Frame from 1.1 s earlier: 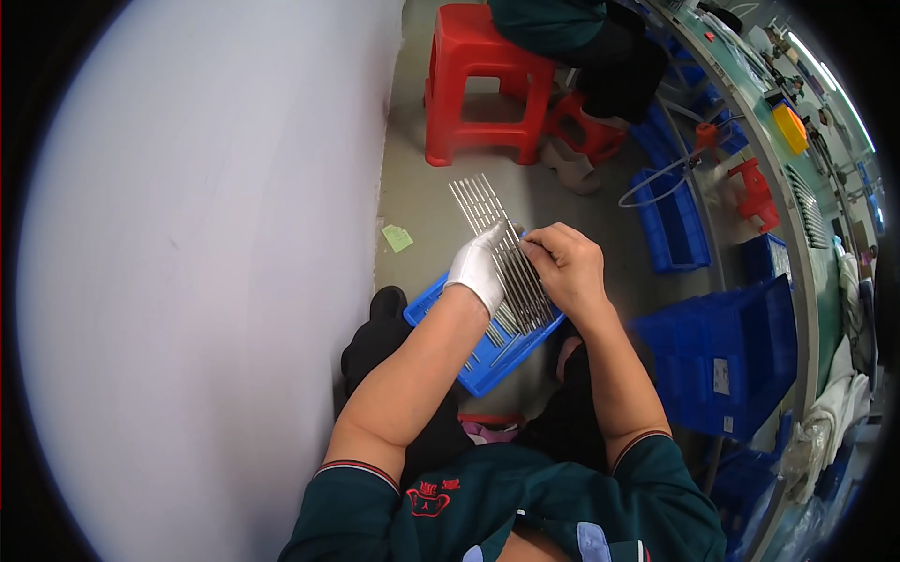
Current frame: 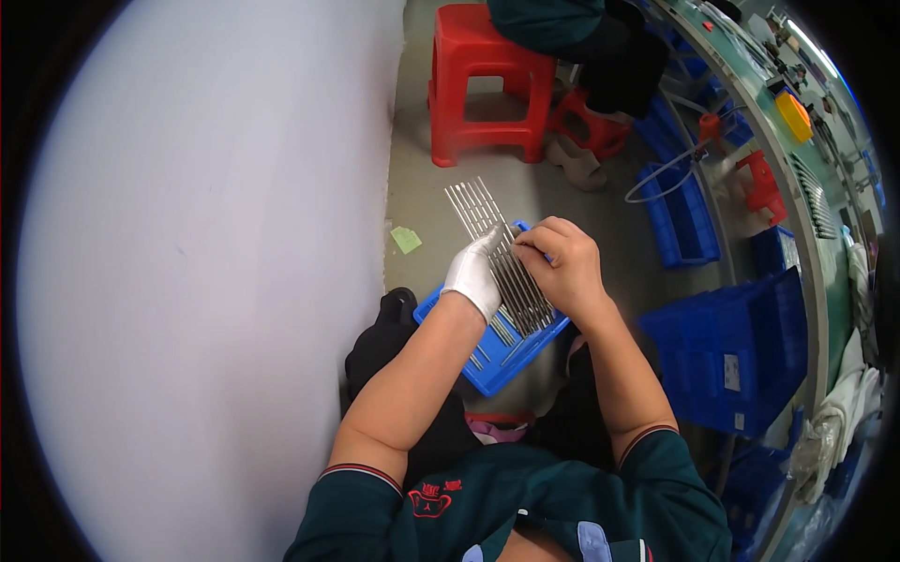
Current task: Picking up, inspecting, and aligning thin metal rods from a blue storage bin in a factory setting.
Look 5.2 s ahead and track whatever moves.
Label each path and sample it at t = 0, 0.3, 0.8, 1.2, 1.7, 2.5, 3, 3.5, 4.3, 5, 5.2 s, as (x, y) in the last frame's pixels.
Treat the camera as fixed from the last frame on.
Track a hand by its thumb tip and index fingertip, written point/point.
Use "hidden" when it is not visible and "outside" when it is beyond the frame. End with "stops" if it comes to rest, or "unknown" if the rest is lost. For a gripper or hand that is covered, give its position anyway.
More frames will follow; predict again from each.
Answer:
bunch of thin metal rods: (499, 257) (499, 256) (496, 257) (495, 257) (494, 257) (491, 256) (490, 255) (489, 256) (480, 254) stops
left hand: (492, 223)/(511, 225) (491, 223)/(513, 224) (488, 224)/(512, 223) (484, 223)/(509, 224) (483, 221)/(512, 225) (478, 224)/(506, 224) (476, 220)/(507, 224) (476, 225)/(504, 226) (479, 225)/(482, 217) stops
right hand: (523, 249)/(526, 247) (519, 249)/(523, 247) (517, 252)/(519, 248) (509, 258)/(512, 254) (508, 254)/(512, 251) (503, 257)/(505, 252) (500, 258)/(503, 253) (498, 261)/(502, 258) (526, 251)/(531, 246) unknown

